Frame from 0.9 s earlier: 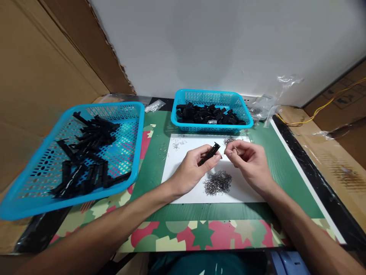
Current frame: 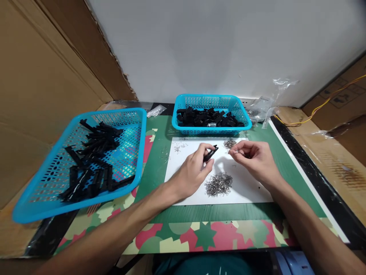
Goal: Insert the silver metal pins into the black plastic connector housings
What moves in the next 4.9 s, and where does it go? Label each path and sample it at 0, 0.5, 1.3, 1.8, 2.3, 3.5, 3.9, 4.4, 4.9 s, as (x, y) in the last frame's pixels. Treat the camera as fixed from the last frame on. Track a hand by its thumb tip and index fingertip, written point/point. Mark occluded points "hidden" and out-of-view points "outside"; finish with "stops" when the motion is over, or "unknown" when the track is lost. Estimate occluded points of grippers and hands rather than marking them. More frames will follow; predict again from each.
black plastic connector housing: (209, 154) (215, 162) stops
thin metal insertion tool: (239, 153) (234, 156) (233, 158) (231, 158) (231, 156) (237, 145) (233, 148) stops
left hand: (214, 160)/(215, 151) (220, 165)/(224, 159) (221, 170)/(224, 165) (221, 169)/(224, 161) stops

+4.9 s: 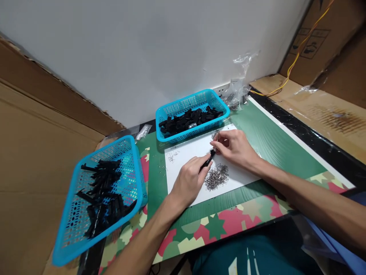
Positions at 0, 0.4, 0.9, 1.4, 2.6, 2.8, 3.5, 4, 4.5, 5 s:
black plastic connector housing: (208, 160) (208, 160) (184, 152) (177, 147) (192, 148) (191, 147) (191, 149) (190, 149) (200, 157) (203, 157)
thin metal insertion tool: (217, 139) (216, 142) hidden hidden (207, 150) (207, 150) (205, 150) (205, 150) (212, 143) (213, 146)
left hand: (211, 165)/(215, 155) (211, 164)/(214, 155) (190, 151)/(192, 144) (182, 152)/(187, 144) (199, 160)/(203, 157) (198, 160)/(203, 156) (199, 158)/(203, 157) (198, 156)/(203, 158) (205, 162)/(203, 150) (208, 163)/(210, 152)
right hand: (213, 142)/(216, 149) (213, 144)/(215, 149) (212, 140)/(208, 146) (197, 154)/(195, 156) (207, 151)/(205, 154) (204, 153)/(205, 152) (200, 154)/(201, 158) (202, 154)/(202, 157) (208, 146)/(209, 148) (212, 148)/(210, 150)

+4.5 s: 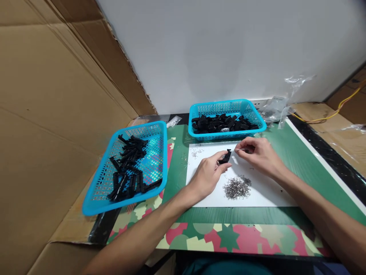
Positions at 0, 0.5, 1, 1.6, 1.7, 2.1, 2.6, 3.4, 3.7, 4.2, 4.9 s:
black plastic connector housing: (225, 158) (228, 159) (228, 159) (230, 158) (229, 159) (230, 159) (231, 159) (223, 144) (224, 142) (225, 144) (229, 147)
left hand: (230, 164)/(230, 153) (235, 166)/(237, 157) (230, 163)/(234, 154) (228, 162)/(234, 156) (229, 163)/(234, 156) (230, 165)/(235, 156) (229, 165)/(236, 156) (225, 152)/(225, 147) (226, 154)/(225, 154) (227, 156)/(231, 157) (229, 160)/(232, 163)
right hand: (237, 150)/(236, 153) (238, 154)/(236, 155) (238, 154)/(237, 156) (240, 141)/(237, 145) (239, 141)/(239, 145) (236, 140)/(241, 146) (237, 140)/(242, 146) (244, 143)/(242, 149) (242, 171)/(243, 174) (243, 169)/(245, 175) (233, 160)/(236, 164)

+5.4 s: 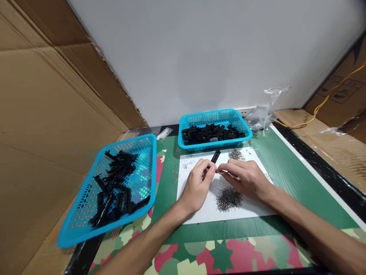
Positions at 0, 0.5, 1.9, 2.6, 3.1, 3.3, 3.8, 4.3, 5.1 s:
black plastic connector housing: (214, 159) (214, 156) (216, 159) (220, 165) (217, 169) (219, 169) (222, 172) (221, 175) (224, 167)
thin metal insertion tool: (224, 172) (228, 167) (226, 170) hidden hidden hidden (233, 155) (230, 158) (246, 143)
left hand: (214, 165)/(218, 172) (213, 167)/(207, 149) (215, 170)/(214, 153) (215, 165)/(223, 162) (219, 174)/(218, 168) (218, 174)/(218, 168) (221, 177)/(223, 174) (223, 178)/(223, 177) (219, 173)/(220, 168)
right hand: (224, 170)/(219, 172) (225, 165)/(221, 165) (224, 170)/(218, 172) (225, 165)/(221, 170) (225, 167)/(221, 169) (229, 161)/(220, 160) (225, 161)/(226, 162) (220, 163)/(225, 168) (241, 145)/(238, 147)

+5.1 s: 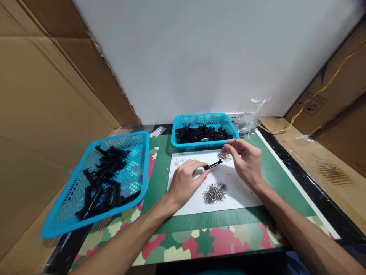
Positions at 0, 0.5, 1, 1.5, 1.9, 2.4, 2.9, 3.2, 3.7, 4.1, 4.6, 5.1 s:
black plastic connector housing: (212, 165) (198, 147) hidden hidden hidden hidden hidden hidden hidden hidden hidden hidden
thin metal insertion tool: (232, 144) (237, 157) (236, 161) (238, 161) (239, 165) (245, 159) (243, 157) (241, 159) (242, 159) (238, 165) (240, 167) (230, 171)
left hand: (208, 170)/(209, 166) (201, 148)/(201, 145) (220, 120)/(217, 120) (223, 130)/(221, 129) (160, 141)/(164, 143) (125, 156)/(116, 160) (113, 155)/(116, 158) (108, 145)/(112, 146) (216, 168)/(215, 167) (219, 171)/(220, 172) (216, 167)/(216, 165) (215, 170)/(218, 170)
right hand: (227, 146)/(225, 147) (237, 156)/(238, 160) (235, 164)/(235, 165) (236, 166)/(239, 169) (236, 171)/(240, 173) (242, 164)/(245, 166) (242, 159)/(240, 160) (240, 161)/(240, 163) (239, 162)/(241, 164) (237, 166)/(241, 170) (241, 167)/(238, 171) (229, 173)/(229, 174)

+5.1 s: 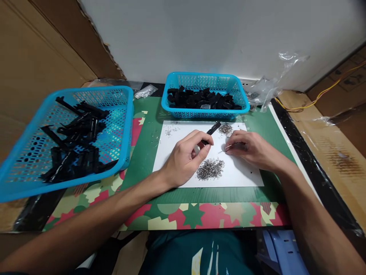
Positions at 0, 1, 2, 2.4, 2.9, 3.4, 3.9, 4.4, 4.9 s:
black plastic connector housing: (211, 131) (210, 135) (204, 136) (203, 136) (212, 145) (211, 153) stops
thin metal insertion tool: (226, 149) (220, 153) (231, 153) (230, 155) (238, 136) (228, 147) (228, 148) (228, 147) (227, 144)
left hand: (210, 147)/(213, 147) (206, 149)/(212, 149) (215, 149)/(209, 152) (215, 149)/(209, 152) (213, 154)/(214, 142) (216, 160)/(217, 154) stops
right hand: (226, 151)/(225, 152) (220, 152)/(222, 156) (213, 148)/(211, 151) (212, 150)/(212, 152) (229, 136)/(233, 140) (223, 150)/(223, 152) (224, 149)/(224, 153) (221, 147)/(226, 151) (226, 146)/(222, 147)

